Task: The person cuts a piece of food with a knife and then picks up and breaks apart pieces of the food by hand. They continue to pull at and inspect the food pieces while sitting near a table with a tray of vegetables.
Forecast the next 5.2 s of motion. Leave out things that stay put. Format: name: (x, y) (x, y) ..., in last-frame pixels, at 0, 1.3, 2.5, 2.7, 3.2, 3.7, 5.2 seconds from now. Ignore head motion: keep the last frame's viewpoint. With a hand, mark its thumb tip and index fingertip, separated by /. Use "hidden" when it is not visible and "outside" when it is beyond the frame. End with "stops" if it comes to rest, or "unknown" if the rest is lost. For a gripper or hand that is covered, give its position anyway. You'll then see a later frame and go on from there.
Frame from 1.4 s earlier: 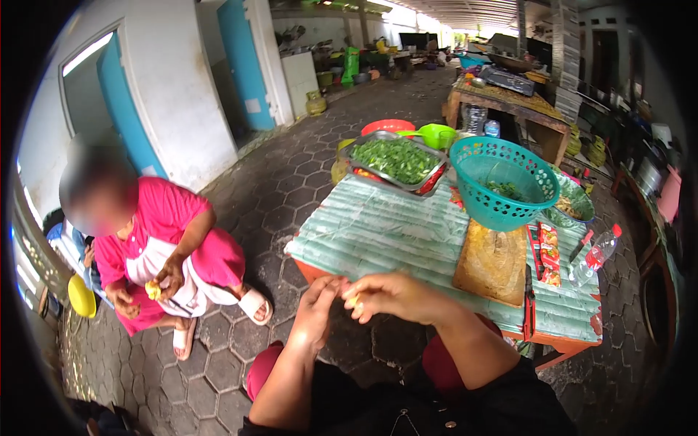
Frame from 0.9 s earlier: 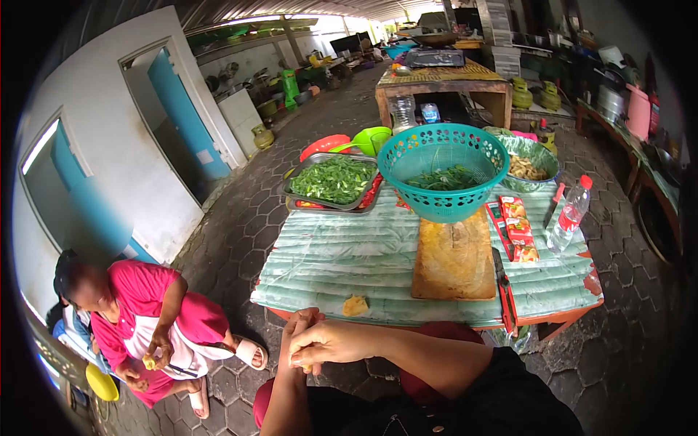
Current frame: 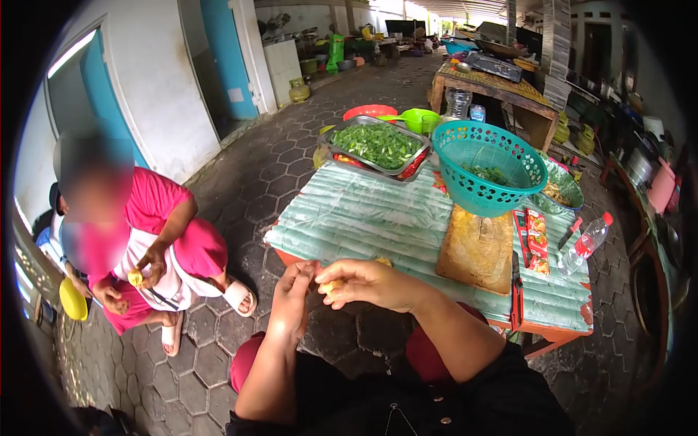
small yellow food piece: (328, 287) (330, 282) (335, 269) (340, 254) (343, 247) (339, 253) (326, 265)
left hand: (308, 268)/(316, 267) (319, 270)/(330, 266) (320, 270)/(330, 265) (322, 270)/(331, 265) (321, 269)/(331, 265) (320, 268)/(325, 262) (325, 272)/(323, 261)
right hand: (335, 292)/(320, 283) (340, 281)/(327, 268) (347, 263)/(335, 257) (356, 246)/(344, 246) (357, 250)/(345, 237) (352, 259)/(344, 238) (341, 270)/(330, 247)

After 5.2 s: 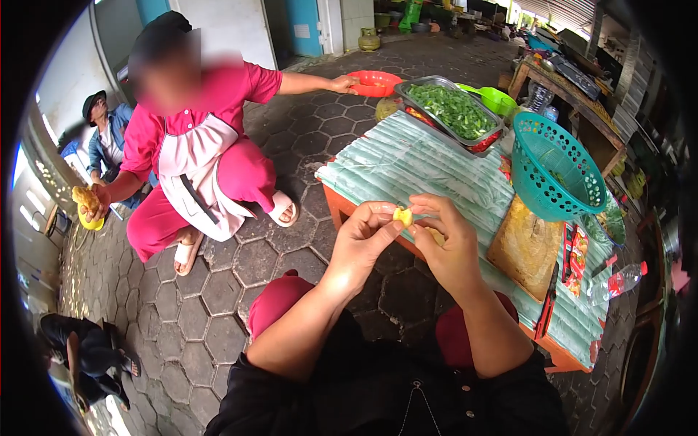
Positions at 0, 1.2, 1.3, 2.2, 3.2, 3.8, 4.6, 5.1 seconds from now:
small yellow food piece: (402, 217) (385, 215) (381, 217) (335, 229) outside outside hidden hidden
left hand: (398, 225)/(399, 211) (377, 221)/(383, 199) (373, 224)/(378, 200) (335, 241)/(332, 216) outside outside/(449, 426) outside outside
right hand: (417, 227)/(416, 199) (430, 213)/(429, 190) (426, 215)/(424, 191) (417, 215)/(417, 190) (417, 224)/(419, 200) (413, 224)/(415, 199) (409, 227)/(409, 200) (406, 231)/(403, 206)

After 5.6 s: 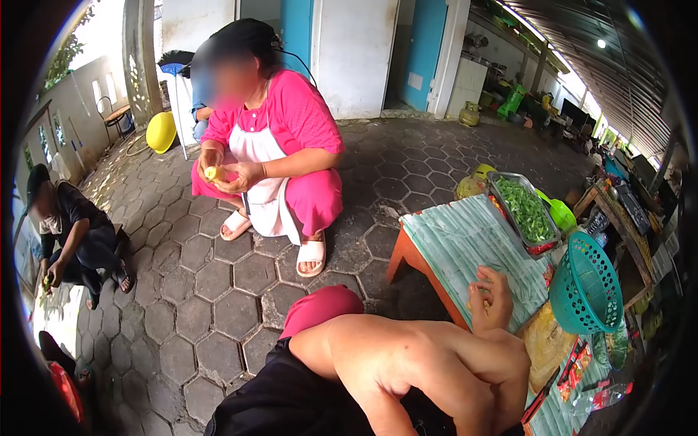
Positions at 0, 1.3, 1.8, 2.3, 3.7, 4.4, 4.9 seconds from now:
left hand: outside (512, 359)/(524, 335) (505, 325)/(517, 294) (495, 301)/(506, 273) (471, 318)/(483, 297) (472, 315)/(479, 303) (478, 290)/(498, 272)
right hand: (474, 288)/(482, 270) (476, 299)/(475, 281) (483, 284)/(492, 267) (518, 281)/(527, 267) (469, 290)/(502, 254) (474, 288)/(498, 254) (507, 285)/(525, 258)

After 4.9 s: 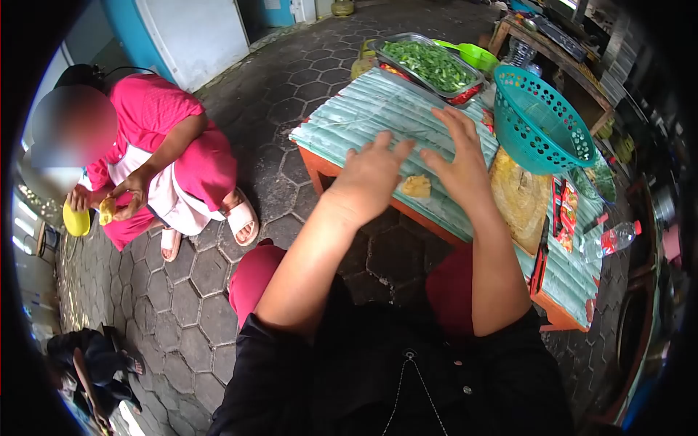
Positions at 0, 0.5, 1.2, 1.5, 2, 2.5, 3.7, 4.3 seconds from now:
golden-brown food chunk: (416, 186) (420, 186) (422, 185) (424, 151) (419, 129) (428, 132) (433, 121) (430, 124)
left hand: (395, 176)/(411, 143) (408, 197)/(416, 171) (415, 191)/(419, 172) (425, 158)/(427, 150) (415, 137)/(424, 113) (422, 146)/(424, 122) (431, 137)/(422, 113) (424, 133)/(421, 115)
right hand: (430, 154)/(437, 112) (440, 153)/(441, 131) (437, 157)/(436, 136) (449, 143)/(449, 125) (436, 140)/(441, 115) (432, 146)/(440, 114) (433, 138)/(449, 122) (445, 132)/(451, 122)

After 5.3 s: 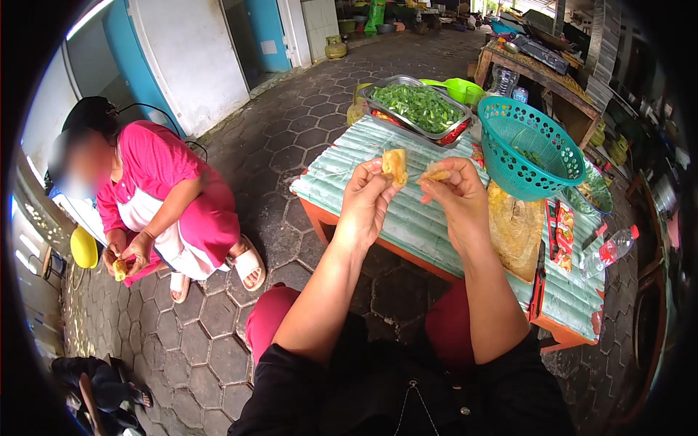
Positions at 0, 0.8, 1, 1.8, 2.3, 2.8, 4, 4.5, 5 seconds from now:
golden-brown food chunk: (395, 167) (342, 172) (333, 172) (369, 169) (397, 177) (351, 186) (317, 227) (366, 197) (388, 198)
thin golden food strip: (437, 175) (311, 336) (280, 404) hidden hidden hidden hidden hidden hidden
left hand: (385, 175)/(385, 161) (332, 179)/(331, 163) (324, 179)/(323, 162) (361, 176)/(360, 160) (370, 194)/(379, 185) (343, 206)/(341, 191) (305, 239)/(306, 219) (349, 204)/(359, 190) (369, 200)/(376, 190)
right hand: (429, 180)/(439, 166) (323, 339)/(314, 322) (299, 416)/(281, 394) outside (272, 262)/(247, 228) (309, 301)/(276, 285) (353, 307)/(335, 277) (398, 199)/(390, 186) (398, 202)/(396, 182)

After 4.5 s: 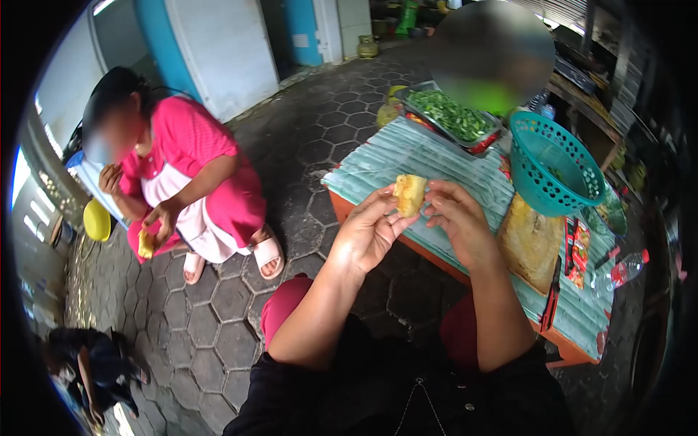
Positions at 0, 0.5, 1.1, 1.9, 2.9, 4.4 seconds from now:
golden-brown food chunk: (409, 195) (428, 199) (421, 210) (430, 212) (431, 209) (427, 214)
left hand: (392, 200)/(402, 188) (411, 198)/(417, 189) (403, 209)/(409, 201) (405, 212)/(411, 202) (428, 231)/(423, 200) (410, 205)/(415, 216)
right hand: (440, 200)/(432, 187) (439, 203)/(436, 184) (432, 216)/(431, 193) (429, 217)/(436, 202) (435, 212)/(439, 197) (429, 224)/(431, 205)

